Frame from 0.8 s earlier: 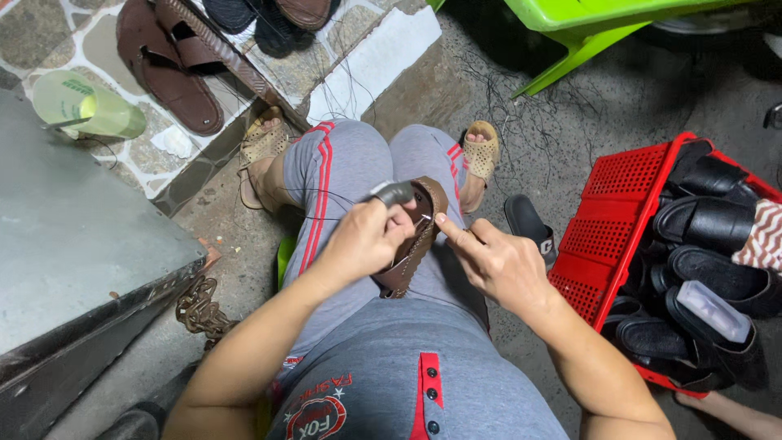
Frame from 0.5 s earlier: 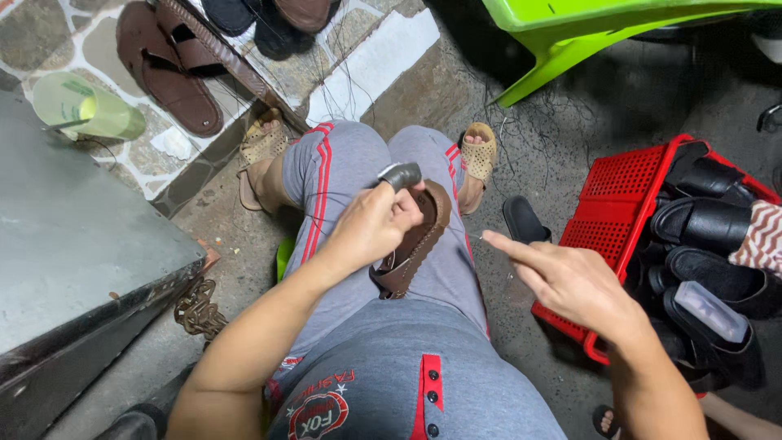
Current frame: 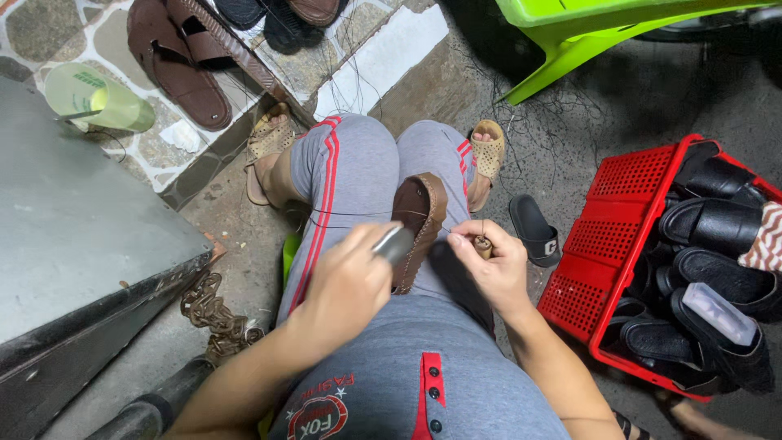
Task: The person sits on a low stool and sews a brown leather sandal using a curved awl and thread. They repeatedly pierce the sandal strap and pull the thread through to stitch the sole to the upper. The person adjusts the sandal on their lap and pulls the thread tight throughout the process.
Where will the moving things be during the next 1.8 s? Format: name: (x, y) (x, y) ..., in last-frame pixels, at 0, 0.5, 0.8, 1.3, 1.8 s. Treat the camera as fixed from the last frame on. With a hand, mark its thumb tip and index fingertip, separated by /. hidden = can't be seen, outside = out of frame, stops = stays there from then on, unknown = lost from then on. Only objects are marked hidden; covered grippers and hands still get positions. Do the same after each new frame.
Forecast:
wooden-handled awl: (481, 246) (449, 260) (442, 246) (657, 226) (473, 225)
thin black sewing thread: (348, 215) (343, 217) (345, 215) (341, 213) (425, 217)
left hand: (385, 264)/(391, 256) (425, 240)/(422, 243) (412, 232)/(412, 245) (402, 222)/(409, 203) (399, 201)/(405, 207)
right hand: (449, 242)/(453, 235) (433, 268)/(429, 250) (445, 256)/(437, 242) (688, 189)/(669, 187) (447, 227)/(449, 225)

